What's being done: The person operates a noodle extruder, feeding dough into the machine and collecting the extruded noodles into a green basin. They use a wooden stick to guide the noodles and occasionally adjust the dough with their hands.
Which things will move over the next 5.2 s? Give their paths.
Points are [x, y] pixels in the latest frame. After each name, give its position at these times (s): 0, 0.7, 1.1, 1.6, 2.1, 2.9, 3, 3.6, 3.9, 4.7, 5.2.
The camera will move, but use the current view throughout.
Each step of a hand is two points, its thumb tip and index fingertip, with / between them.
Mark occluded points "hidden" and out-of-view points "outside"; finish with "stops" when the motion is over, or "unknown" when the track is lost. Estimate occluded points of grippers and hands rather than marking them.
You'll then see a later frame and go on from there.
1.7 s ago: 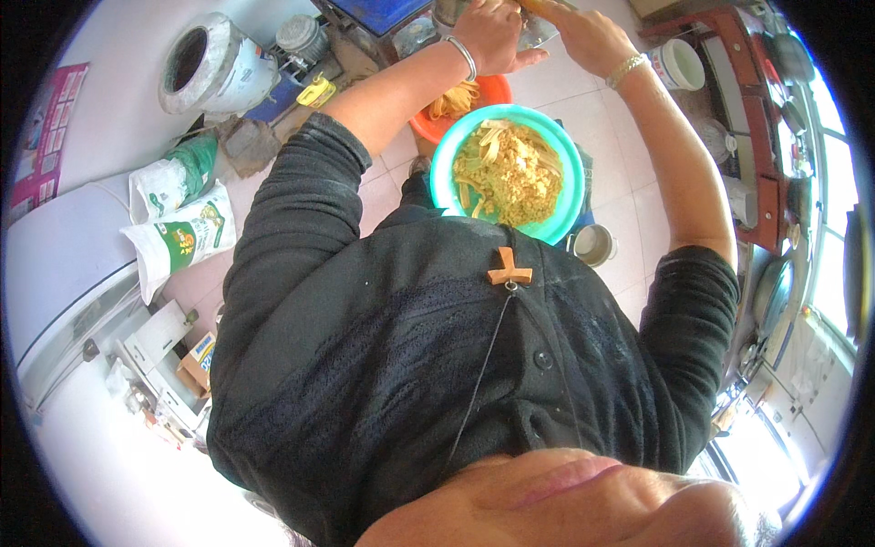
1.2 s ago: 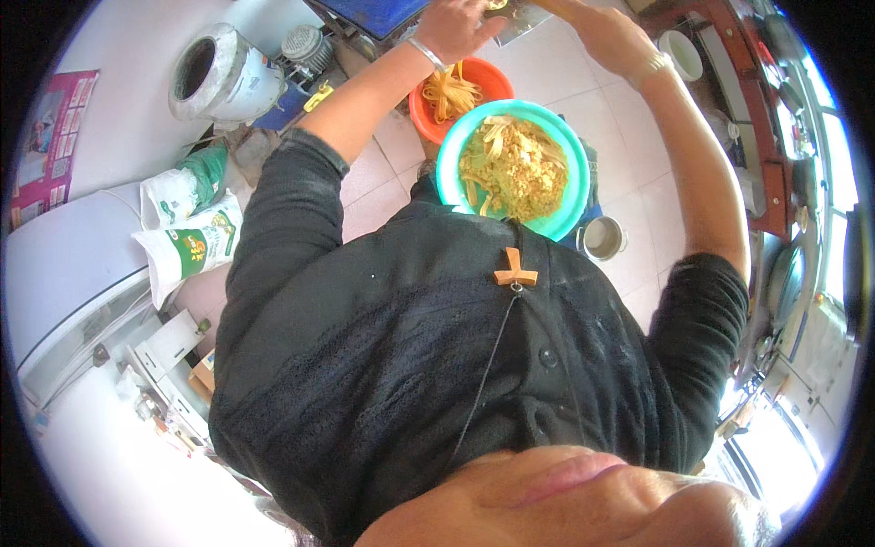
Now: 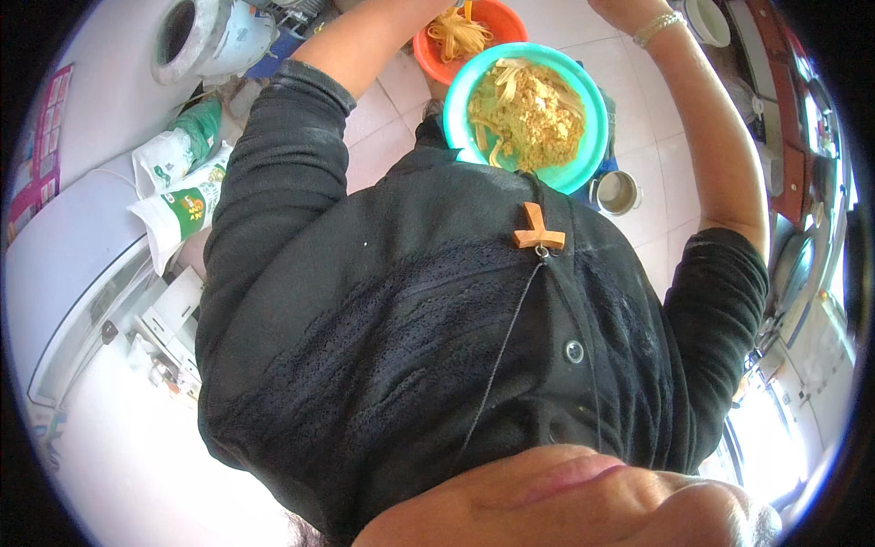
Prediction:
wooden stick: hidden outside outside outside outside [567, 103] [567, 107] [567, 159] [566, 163] stops
left hand: outside outside outside outside [482, 22]/[469, 23] [465, 105]/[464, 96] [466, 104]/[465, 94] [492, 122]/[490, 127] [516, 188]/[519, 179] [508, 177]/[508, 158] [504, 171]/[501, 164]
right hand: outside outside outside outside outside [624, 89]/[627, 61] [621, 107]/[625, 88] [549, 180]/[556, 173] stops

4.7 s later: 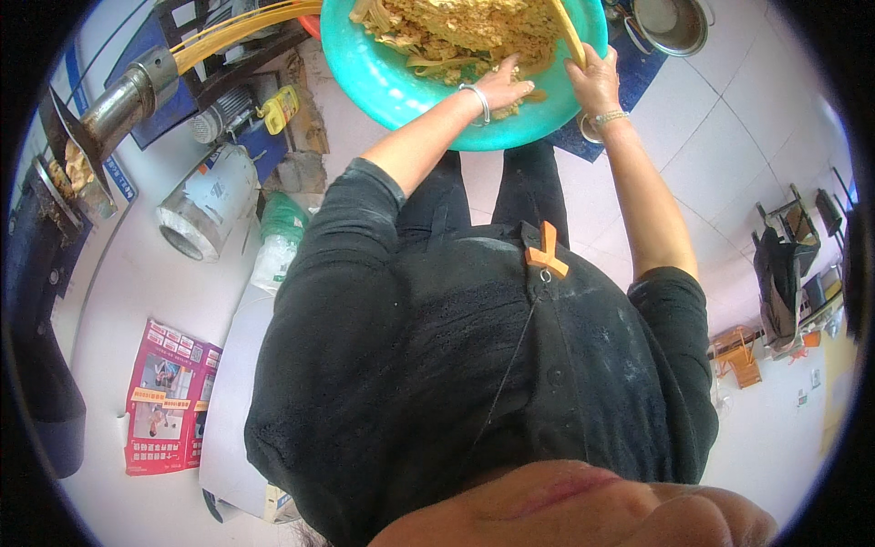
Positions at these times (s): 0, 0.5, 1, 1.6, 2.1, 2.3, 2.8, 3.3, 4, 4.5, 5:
wooden stick: [567, 27] [564, 27] [559, 24] [567, 27] [611, 43] [706, 75] [703, 42] [748, 97] [649, 81] [734, 122] [721, 56]
small metal pot: [670, 19] [670, 19] [670, 19] [670, 19] [670, 19] [670, 19] [657, 24] [674, 78] [557, 89] [667, 95] [673, 34]
left hand: [527, 90]/[511, 63] [524, 76]/[518, 68] [480, 21]/[457, 24] [474, 48]/[460, 49] [497, 55]/[482, 48] [502, 46]/[489, 54] [505, 54]/[481, 57] [489, 40]/[473, 31] [501, 59]/[500, 64] [490, 77]/[533, 65] [508, 63]/[525, 54]
right hand: [564, 59]/[570, 41] [566, 60]/[571, 42] [561, 61]/[563, 41] [568, 57]/[570, 39] [597, 66]/[602, 50] [665, 77]/[665, 82] [653, 34]/[659, 39] [693, 97]/[703, 97] [608, 100]/[624, 92] [674, 115]/[680, 118] [672, 44]/[679, 49]

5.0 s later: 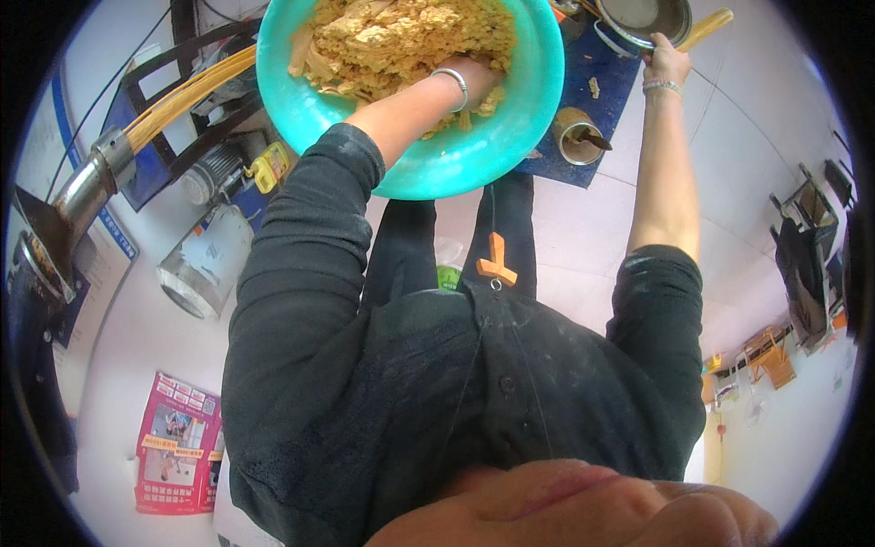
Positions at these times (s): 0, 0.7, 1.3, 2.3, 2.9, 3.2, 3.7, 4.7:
wooden stick: [703, 30] [699, 30] [50, 232] [59, 196] [56, 222] [61, 216] stops
small metal pot: [643, 14] outside stops
handful of yellow dough and noodle scraps: hidden [450, 96] [451, 90] [463, 70] [433, 58] [418, 78] [427, 48] [392, 92]
left hand: [474, 91]/[493, 77] [456, 95]/[452, 79] [446, 59]/[433, 65] [453, 56]/[436, 27] [410, 59]/[423, 32] [390, 59]/[419, 31] [403, 38]/[406, 23] [347, 69]/[387, 39]
right hand: [648, 31]/[657, 35] [665, 57]/[665, 62] [60, 196]/[32, 232] [67, 178]/[54, 185] [53, 213]/[47, 206] [61, 207]/[56, 200] [63, 199]/[56, 189] [82, 200]/[68, 192]

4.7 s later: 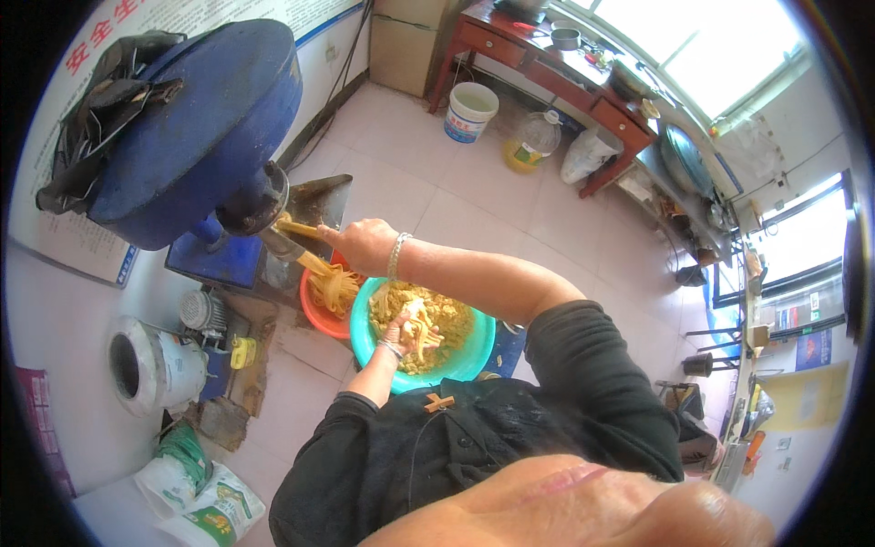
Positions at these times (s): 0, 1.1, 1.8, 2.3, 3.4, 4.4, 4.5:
wooden stick: [306, 230] [313, 221] [365, 185] [340, 195] [326, 200] [323, 209] [326, 210]
handful of yellow dough and noodle scraps: [417, 332] [420, 313] [310, 231] [321, 223] [316, 226] [313, 211] [318, 213]
left hand: [407, 312]/[422, 308] [418, 308]/[413, 297] [297, 197]/[296, 202] [312, 214]/[292, 199] [341, 237]/[304, 222] [344, 228]/[321, 210] [346, 230]/[325, 211]
right hand: [348, 250]/[321, 230] [345, 227]/[325, 213] [393, 194]/[378, 176] [378, 202]/[354, 186] [369, 192]/[341, 183] [338, 196]/[288, 205] [335, 203]/[285, 209]

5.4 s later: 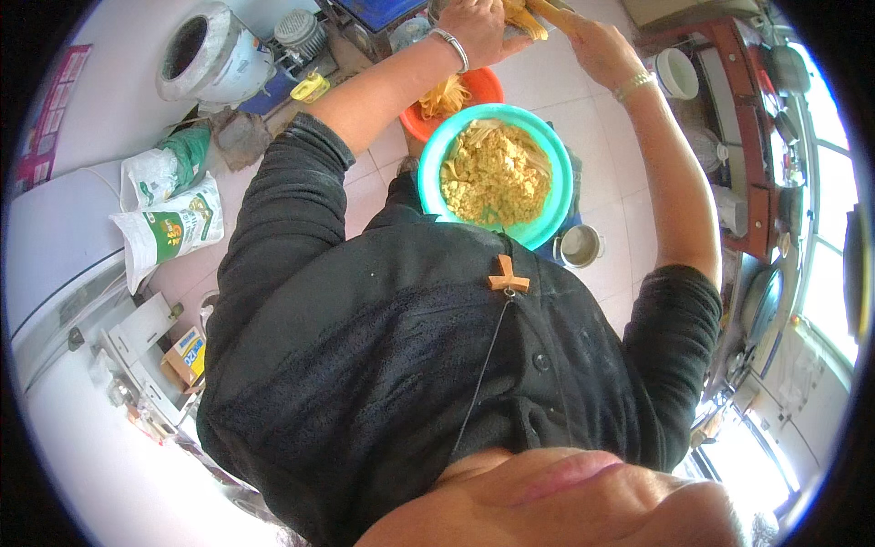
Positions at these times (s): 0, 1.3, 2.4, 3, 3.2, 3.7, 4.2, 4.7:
wooden stick: [552, 14] [543, 24] [540, 17] [541, 139] [538, 178] [533, 221] [525, 219] [526, 221]
left hand: [537, 25]/outside [519, 59]/[515, 17] [528, 50]/[513, 22] [522, 33]/[517, 10] [484, 152]/[482, 147] [455, 183]/[439, 180] [457, 186]/[454, 167] [473, 224]/[479, 206]
right hand: [575, 26]/outside [575, 54]/[552, 20] [566, 49]/[549, 16] [554, 43]/[542, 27] [600, 161]/[597, 160] [516, 242]/[521, 239] [510, 238]/[515, 236] [513, 235]/[520, 232]

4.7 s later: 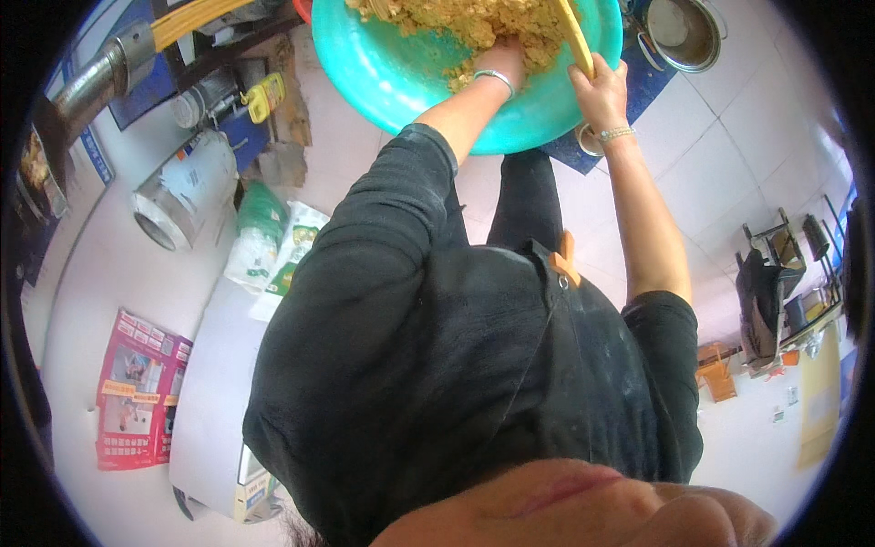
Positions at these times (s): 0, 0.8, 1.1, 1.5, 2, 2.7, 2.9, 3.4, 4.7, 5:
wooden stick: [574, 34] [579, 42] [584, 45] [576, 45] [583, 50] [575, 44] [572, 41] [564, 33] outside hidden
handful of yellow dough and noodle scraps: hidden hidden hidden hidden hidden [505, 81] [511, 81] hidden [478, 109] [477, 99]
left hand: [521, 71]/[511, 44] [524, 94]/[532, 49] [539, 61]/[549, 47] [498, 77]/[513, 68] [505, 82]/[524, 50] [504, 48]/[504, 56] [518, 87]/[509, 65] [534, 74]/[539, 43] [430, 78]/[490, 55] [385, 26]/[482, 38]
right hand: [570, 68]/[580, 55] [570, 64]/[580, 57] [574, 62]/[584, 56] [566, 63]/[576, 57] [578, 59]/[587, 52] [574, 57]/[578, 50] [572, 58]/[578, 54] [563, 60]/[571, 50] outside unknown

